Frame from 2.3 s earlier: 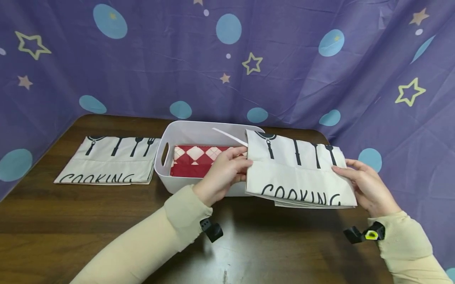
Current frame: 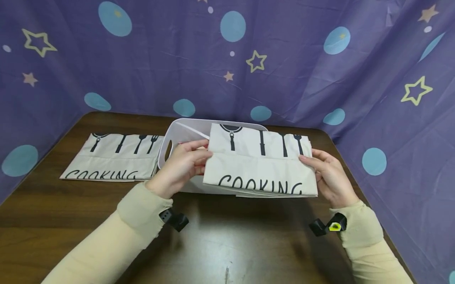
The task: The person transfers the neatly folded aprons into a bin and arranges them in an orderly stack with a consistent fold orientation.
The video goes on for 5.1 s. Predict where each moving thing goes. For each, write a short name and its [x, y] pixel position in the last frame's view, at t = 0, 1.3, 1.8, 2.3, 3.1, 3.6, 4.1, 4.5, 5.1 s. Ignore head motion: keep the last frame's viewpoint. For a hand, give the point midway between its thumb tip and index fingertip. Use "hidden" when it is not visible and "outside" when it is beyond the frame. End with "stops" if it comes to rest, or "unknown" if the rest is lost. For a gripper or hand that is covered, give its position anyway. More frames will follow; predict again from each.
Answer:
folded white COOKING apron: [260, 159] [243, 150] [236, 143] [231, 142] [227, 141] [222, 142] [214, 161] stops
left hand: [207, 147] [191, 138] [184, 130] [179, 127] [176, 125] [173, 125] [169, 129] [169, 129] [163, 128]
right hand: [296, 154] [283, 144] [275, 139] [270, 135] [266, 135] [263, 135] [265, 137] [264, 137] [258, 135]

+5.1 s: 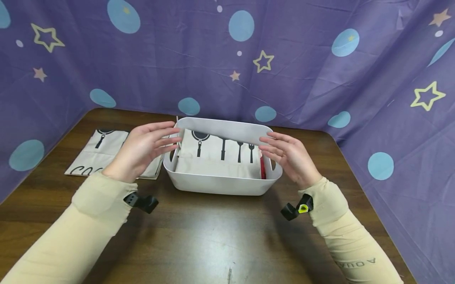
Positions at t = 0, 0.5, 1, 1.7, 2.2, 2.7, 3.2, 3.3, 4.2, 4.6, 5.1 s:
left hand: [169, 127] [167, 126] [162, 130] [155, 135] [151, 141] [144, 146] [135, 152] [134, 153] [118, 158] [111, 158] [107, 153]
right hand: [264, 137] [258, 138] [248, 141] [238, 149] [230, 154] [222, 159] [212, 166] [210, 167] [184, 185] [172, 190] [161, 190]

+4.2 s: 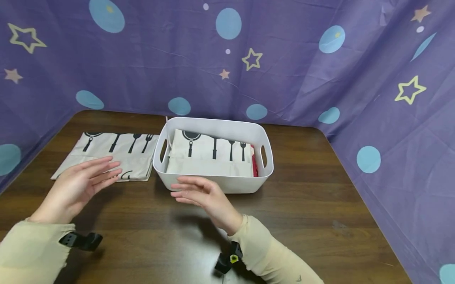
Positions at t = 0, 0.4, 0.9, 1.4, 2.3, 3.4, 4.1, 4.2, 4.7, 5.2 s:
folded white COOKING apron: [108, 154] [108, 154] [108, 154] [108, 154] [108, 154] [108, 154] [109, 155] [109, 156] [108, 158] [105, 163]
left hand: [105, 161] [98, 161] [94, 156] [84, 156] unknown
right hand: [174, 185] [163, 192] [151, 192] [144, 190] [138, 187] [134, 179] [130, 179] [130, 179] [129, 183] [127, 189]

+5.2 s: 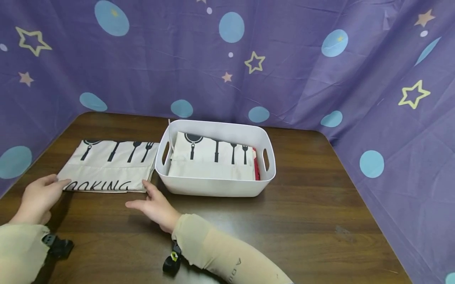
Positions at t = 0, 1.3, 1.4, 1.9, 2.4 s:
folded white COOKING apron: [107, 165] [106, 174] [106, 174] [106, 178] [104, 180]
left hand: [51, 178] [48, 188] [48, 189] [47, 192] [45, 196]
right hand: [129, 191] [131, 202] [131, 203] [130, 207] [130, 211]

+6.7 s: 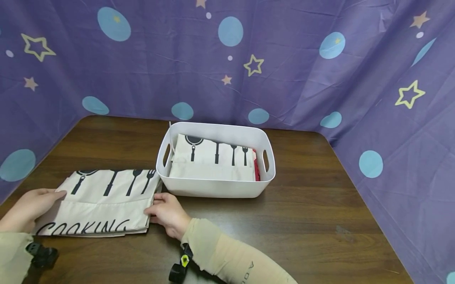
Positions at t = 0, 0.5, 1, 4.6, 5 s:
folded white COOKING apron: [102, 201] [100, 203] [98, 204] [107, 180] [116, 177]
right hand: [139, 205] [140, 205] [139, 206] [163, 170] [173, 167]

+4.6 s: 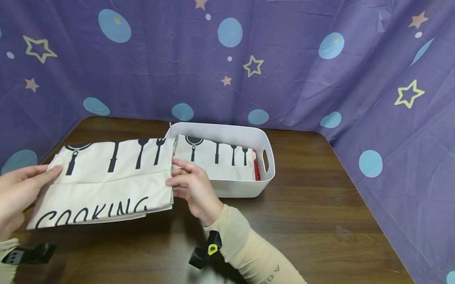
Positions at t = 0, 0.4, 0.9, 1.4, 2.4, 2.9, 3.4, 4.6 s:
folded white COOKING apron: [108, 180] [116, 177] [126, 176] [134, 176] [154, 172] [166, 171] [180, 169] [206, 168]
right hand: [163, 170] [173, 167] [184, 165] [193, 165] [213, 160] [223, 159] [234, 160] [256, 163]

